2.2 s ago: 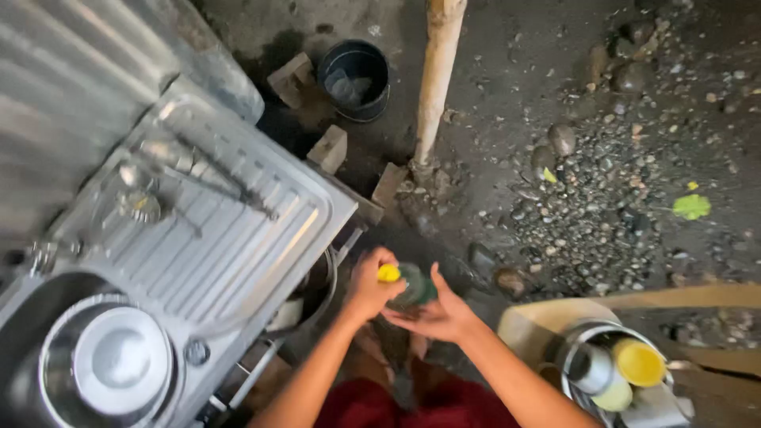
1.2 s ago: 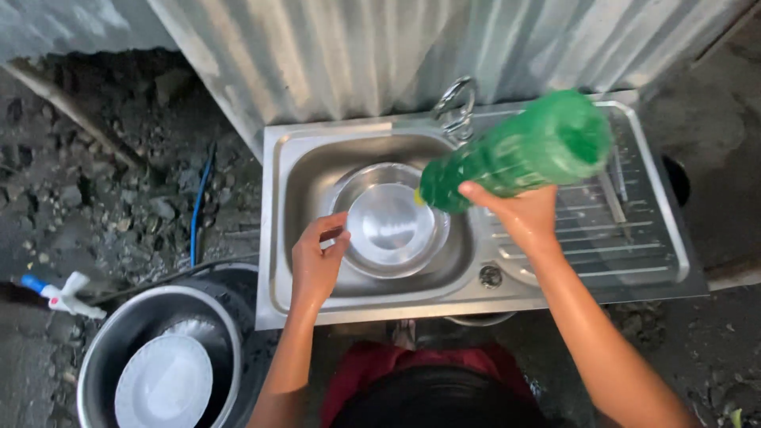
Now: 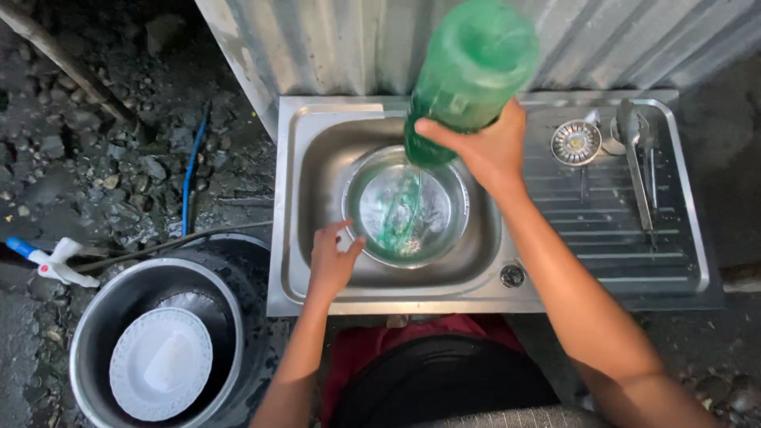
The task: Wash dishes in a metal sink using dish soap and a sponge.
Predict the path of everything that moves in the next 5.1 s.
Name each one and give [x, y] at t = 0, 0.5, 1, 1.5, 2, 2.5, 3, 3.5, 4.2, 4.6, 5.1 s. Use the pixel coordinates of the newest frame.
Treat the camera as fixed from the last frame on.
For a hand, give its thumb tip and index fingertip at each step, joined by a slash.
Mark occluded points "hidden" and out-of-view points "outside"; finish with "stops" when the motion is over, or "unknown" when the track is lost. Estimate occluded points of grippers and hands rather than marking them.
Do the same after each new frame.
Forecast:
green dish soap bottle with yellow cap: [464, 86] [488, 81] [554, 158] [567, 175] [566, 167] [568, 158] [574, 165] [601, 165] [628, 42] [622, 38] [617, 51]
left hand: [361, 240]/[353, 224] [369, 237]/[336, 208] [403, 244]/[413, 202] [426, 209]/[418, 186] [402, 227]/[399, 191] [407, 216]/[410, 196] [427, 220]/[421, 198] [436, 219]/[446, 199] [478, 168]/[484, 155] [436, 195]/[437, 185] [385, 226]/[392, 225]
right hand: [423, 130]/[451, 95] [435, 116]/[462, 93] [561, 149]/[551, 153] [588, 170]/[556, 179] [593, 165]/[558, 173] [591, 156]/[560, 163] [602, 166]/[568, 173] [630, 168]/[590, 175] [632, 81]/[574, 71] [625, 81]/[565, 69] [463, 172]/[455, 175]

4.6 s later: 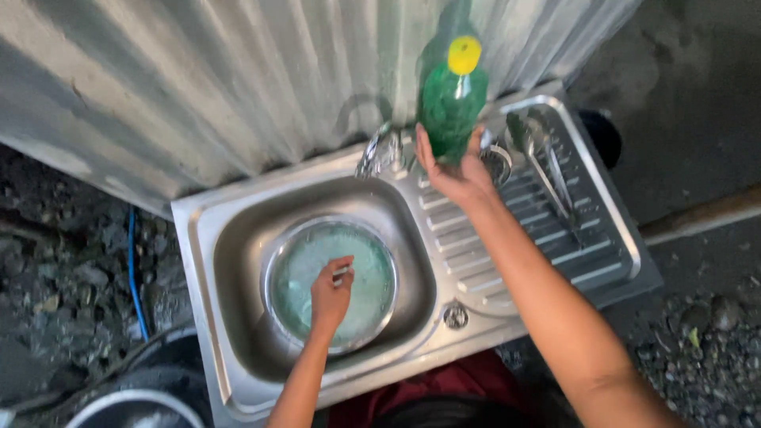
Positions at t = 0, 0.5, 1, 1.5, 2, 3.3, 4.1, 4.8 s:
left hand: [350, 271]/[349, 258] [325, 296]/[333, 291] [336, 248]/[344, 251] [322, 250]/[310, 245] [336, 300]/[318, 278] unknown
right hand: [485, 122]/[426, 124] [372, 237]/[370, 236] [264, 273]/[289, 276] [294, 257]/[308, 252] [354, 303]/[339, 272] unknown

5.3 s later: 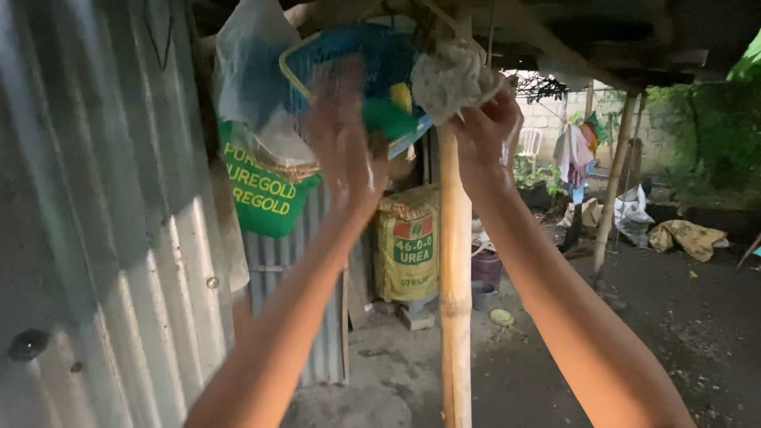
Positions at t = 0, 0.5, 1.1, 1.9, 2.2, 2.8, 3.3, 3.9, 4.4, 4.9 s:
gray dishcloth: [454, 78] [447, 205] outside outside outside outside outside stops
green scouring pad: [388, 119] [387, 183] outside outside outside hidden hidden outside stops
metal tongs: outside outside outside outside outside outside outside [326, 423] [315, 426] [408, 369]
round metal sink strainer: outside outside outside outside outside outside outside outside outside [324, 427]
small metal cup: hidden hidden hidden hidden hidden hidden hidden [271, 420] [297, 407] [362, 377]
left hand: [380, 129]/[348, 71] [380, 173]/[377, 163] outside outside outside outside outside outside outside [310, 403]/[314, 402]
right hand: [456, 91]/[461, 75] [450, 228]/[442, 210] outside outside outside outside outside outside/[331, 426] outside/[318, 423] [392, 386]/[396, 383]

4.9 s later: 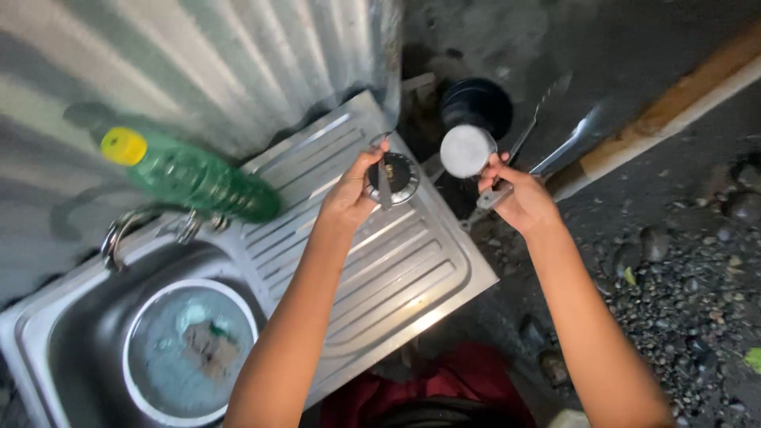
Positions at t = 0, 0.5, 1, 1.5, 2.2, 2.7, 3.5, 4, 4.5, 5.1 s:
yellow sponge: hidden hidden hidden hidden hidden hidden hidden outside outside [117, 415]
metal tongs: [535, 149] [292, 309] [142, 338] outside stops
round metal sink strainer: [391, 178] [221, 400] outside [171, 382] [278, 321] hidden hidden hidden hidden hidden
metal spoon: [384, 176] [191, 396] outside [91, 403] hidden hidden hidden hidden [80, 427] [80, 427]
small metal cup: [466, 151] [278, 375] [139, 390] [119, 420] outside stops
left hand: [378, 151]/[383, 147] [196, 384]/[189, 376] outside [111, 391]/[126, 377] [252, 343]/[260, 298] unknown
right hand: [498, 162]/[505, 160] [311, 364]/[312, 353] [151, 385]/[160, 366] [155, 388]/[162, 383] [290, 378]/[275, 352] unknown

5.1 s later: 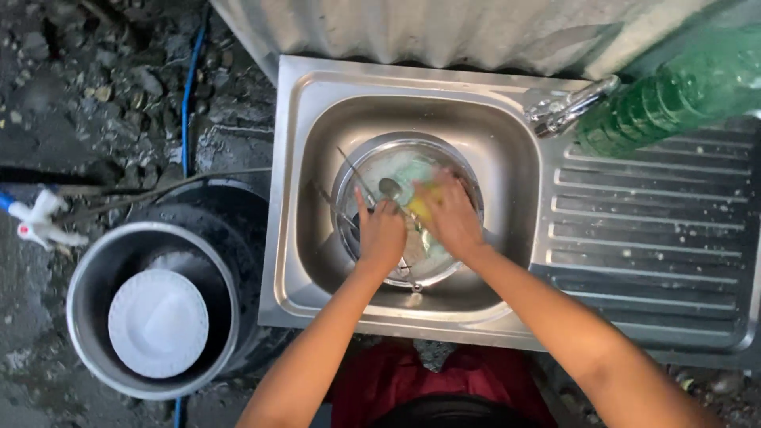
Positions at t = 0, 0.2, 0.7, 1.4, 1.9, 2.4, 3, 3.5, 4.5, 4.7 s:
green dish soap bottle with yellow cap: [678, 93] [678, 93] [667, 65] outside [745, 144] [533, 196] [367, 105] [482, 176] [601, 167] [616, 164]
yellow sponge: [423, 206] [443, 210] [721, 255] outside outside outside [593, 208] [604, 127] [628, 103] [661, 93]
left hand: [397, 226]/[397, 220] [431, 210]/[438, 177] [669, 131]/[621, 54] [757, 176]/[741, 97] [733, 193]/[712, 123] [555, 222]/[525, 190] [406, 121]/[363, 96] [509, 205]/[486, 177] [616, 201]/[584, 172] [632, 198]/[599, 166]
right hand: [420, 221]/[406, 187] [444, 222]/[439, 194] [689, 262]/[681, 240] outside outside [760, 203]/[752, 188] [589, 194]/[578, 183] [581, 149]/[605, 124] [617, 129]/[612, 98] [620, 134]/[629, 100]

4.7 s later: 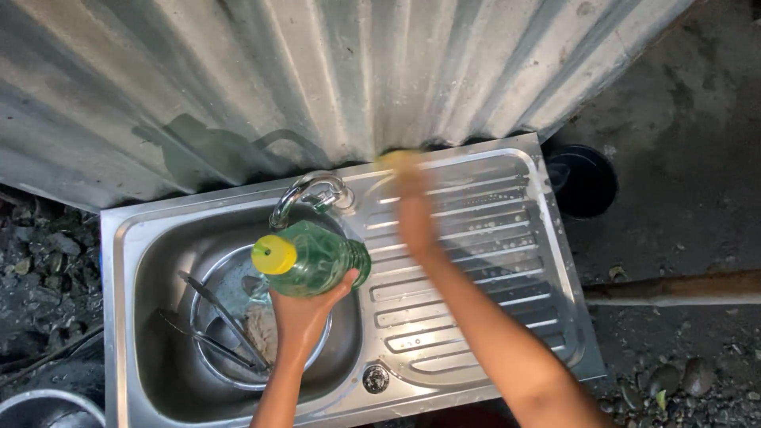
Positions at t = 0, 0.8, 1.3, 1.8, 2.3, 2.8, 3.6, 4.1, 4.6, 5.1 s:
green dish soap bottle with yellow cap: [312, 259] [401, 131] [392, 150] [392, 153] stops
yellow sponge: [402, 163] [511, 162] [515, 189] [499, 210] [452, 258] [483, 296] [555, 269] [516, 143] [520, 163] [558, 294]
left hand: [354, 276]/[324, 254] [432, 166]/[386, 131] [424, 175]/[373, 141] [418, 200]/[365, 154] [355, 296]/[345, 269] [369, 304]/[344, 274] [467, 246]/[463, 207] [478, 240]/[472, 197] [478, 239]/[476, 196] [477, 253]/[475, 211]
right hand: [402, 196]/[396, 168] [501, 187]/[511, 158] [508, 208]/[507, 189] [494, 228]/[483, 230] [458, 291]/[467, 268] [500, 328]/[502, 301] [566, 296]/[566, 272] [499, 175]/[517, 148] [524, 193]/[523, 167] [569, 334]/[557, 304]

